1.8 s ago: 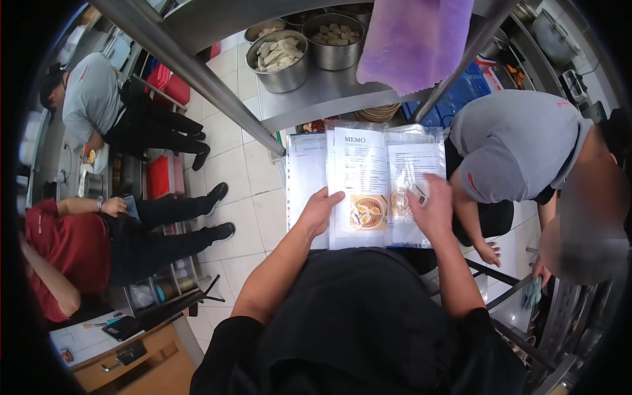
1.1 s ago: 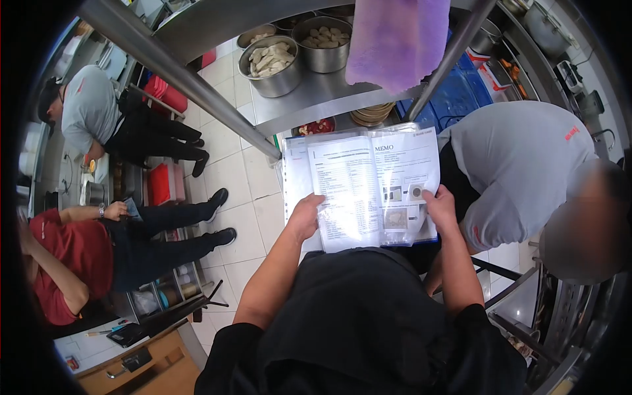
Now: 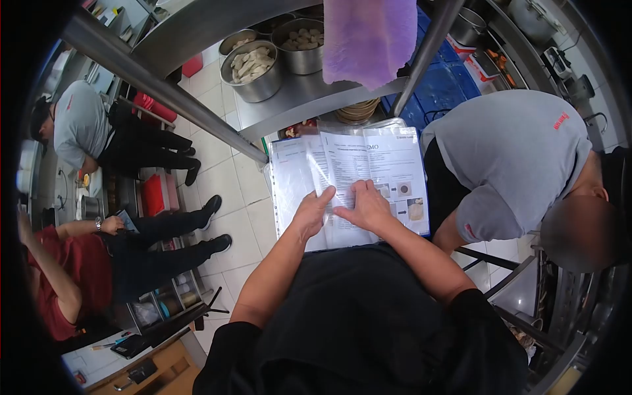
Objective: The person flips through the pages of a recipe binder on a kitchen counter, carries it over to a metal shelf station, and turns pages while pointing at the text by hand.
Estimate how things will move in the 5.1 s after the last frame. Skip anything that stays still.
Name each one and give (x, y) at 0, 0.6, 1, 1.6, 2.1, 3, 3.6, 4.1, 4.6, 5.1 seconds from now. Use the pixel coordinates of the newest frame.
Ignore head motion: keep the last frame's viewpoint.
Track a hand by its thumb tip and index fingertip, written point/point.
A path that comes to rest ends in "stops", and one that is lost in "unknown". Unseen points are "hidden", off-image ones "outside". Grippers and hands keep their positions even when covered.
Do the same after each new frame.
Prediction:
blue recipe binder: (351, 190) (349, 186) (350, 187) (349, 187) (348, 188) (334, 194) (347, 194) (353, 192) (348, 188) (347, 187)
left hand: (333, 187)/(334, 188) (315, 193)/(317, 191) (317, 195)/(321, 193) (357, 187)/(364, 185) (281, 221)/(263, 210) (289, 224)/(299, 223) (287, 231)/(296, 230) (282, 234)/(289, 232) (297, 239)/(275, 220) (299, 239)/(287, 221)
right hand: (338, 212)/(356, 190) (421, 182)/(416, 186) (421, 196)/(422, 200) (394, 181)/(404, 177) (411, 192)/(432, 177) (282, 229)/(310, 208) (361, 202)/(354, 199) (426, 199)/(421, 197) (413, 190)/(422, 185) (412, 190)/(422, 185)

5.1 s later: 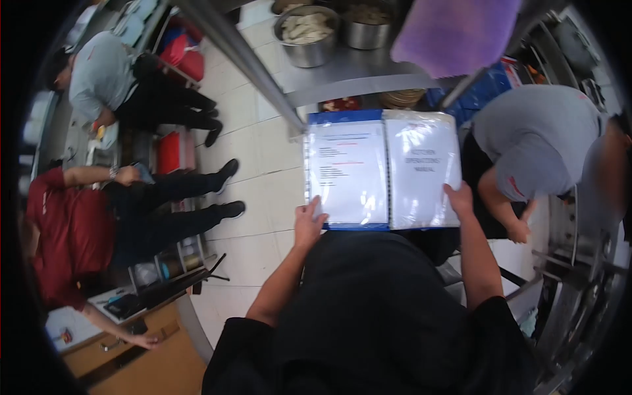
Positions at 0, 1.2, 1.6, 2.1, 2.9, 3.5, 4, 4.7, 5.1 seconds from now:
blue recipe binder: (385, 171) (399, 173) (388, 172) (384, 172) (392, 175) (392, 175) (398, 175) stops
clear plastic sleeve of printed sheets: (347, 173) (361, 171) (355, 168) (389, 163) (370, 172) (363, 167) (360, 177) (363, 174) (363, 172)
left hand: (325, 216)/(316, 197) (335, 203)/(347, 201) (345, 207)/(355, 209) (311, 210)/(303, 202) (359, 184)/(362, 196) (344, 162)/(352, 163) (326, 191)/(333, 192) (364, 228)/(365, 207) (364, 215)/(362, 212)
right hand: (445, 186)/(454, 184) (345, 226)/(361, 193) (359, 209)/(360, 198) (422, 181)/(408, 179) (361, 210)/(373, 195) (392, 225)/(401, 216) (394, 230)/(400, 229) (383, 216)/(382, 219) (378, 215)/(380, 216)

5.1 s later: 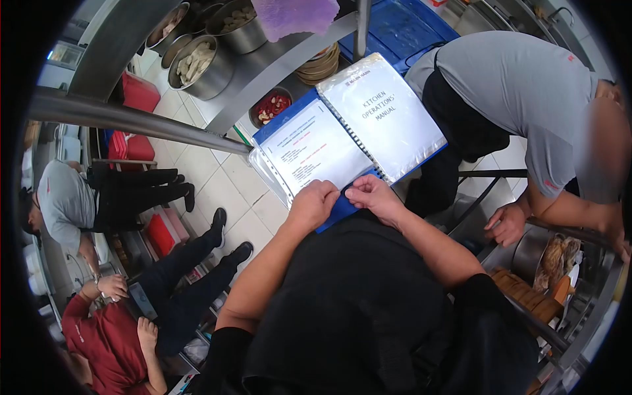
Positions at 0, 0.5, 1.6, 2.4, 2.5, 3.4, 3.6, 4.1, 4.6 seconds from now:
left hand: (336, 194)/(333, 192) (319, 175)/(315, 176) (279, 145)/(263, 128) (259, 137)/(257, 134) (261, 140)/(259, 135) (278, 153)/(277, 149) (276, 152)/(274, 149) (276, 146)/(275, 146) (274, 153)/(276, 154)
right hand: (348, 187)/(352, 187) (328, 170)/(338, 172) (338, 154)/(351, 150) (301, 108)/(297, 106) (303, 111)/(301, 110) (297, 125)/(294, 123) (294, 121)/(291, 121) (310, 137)/(313, 137) (316, 162)/(320, 139)

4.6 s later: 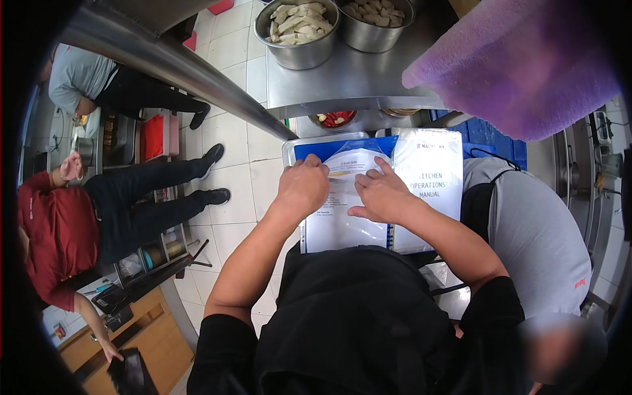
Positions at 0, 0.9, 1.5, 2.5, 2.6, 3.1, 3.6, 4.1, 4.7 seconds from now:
left hand: (319, 178)/(318, 176) (339, 177)/(339, 164) (325, 184)/(329, 184) (329, 165)/(324, 170) (327, 160)/(323, 166) (327, 166)/(328, 161) (331, 190)/(332, 186) (328, 190)/(332, 184) (334, 190)/(332, 187)
right hand: (351, 212)/(366, 188) (363, 238)/(373, 214) (363, 232)/(369, 200) (359, 160)/(359, 152) (357, 160)/(357, 147) (358, 164)/(358, 154) (379, 189)/(370, 185) (376, 196)/(376, 196) (365, 185)/(369, 164)

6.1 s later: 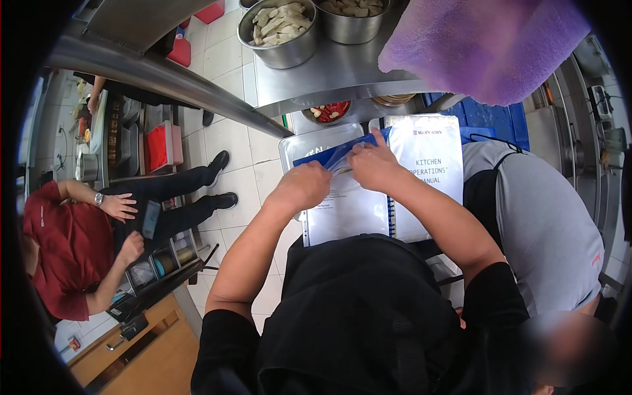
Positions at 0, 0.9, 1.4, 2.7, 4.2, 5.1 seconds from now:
left hand: (323, 183)/(324, 181) (321, 184)/(321, 166) (320, 188)/(328, 179) (324, 168)/(325, 164) (335, 178)/(337, 166) (330, 164)/(324, 165)
right hand: (358, 169)/(358, 164) (370, 195)/(367, 196) (360, 194)/(357, 184) (358, 190)/(365, 176) (359, 188)/(354, 163) (358, 183)/(357, 165)

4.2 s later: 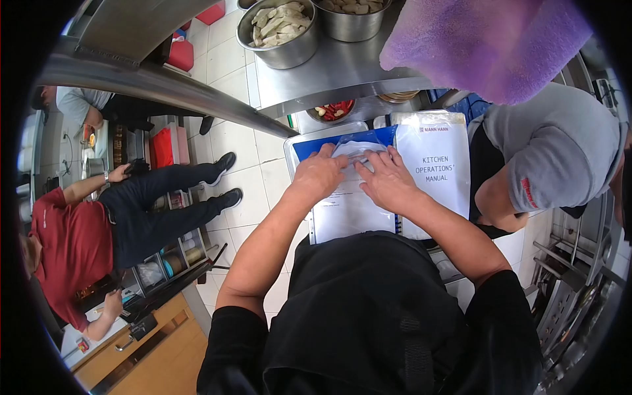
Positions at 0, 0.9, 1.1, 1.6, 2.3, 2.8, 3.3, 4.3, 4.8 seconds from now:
left hand: (340, 177)/(342, 165) (335, 163)/(329, 164) (331, 161)/(329, 161) (335, 160)/(330, 160) (335, 154)/(328, 158) (332, 154)/(328, 155) (337, 163)/(337, 154) (332, 148)/(333, 146) (324, 165)/(313, 141)
right hand: (364, 186)/(359, 162) (364, 182)/(362, 163) (363, 179)/(360, 160) (361, 177)/(360, 162) (361, 176)/(363, 166) (359, 182)/(370, 177) (363, 201)/(364, 171) (369, 184)/(367, 181) (371, 179)/(369, 177)

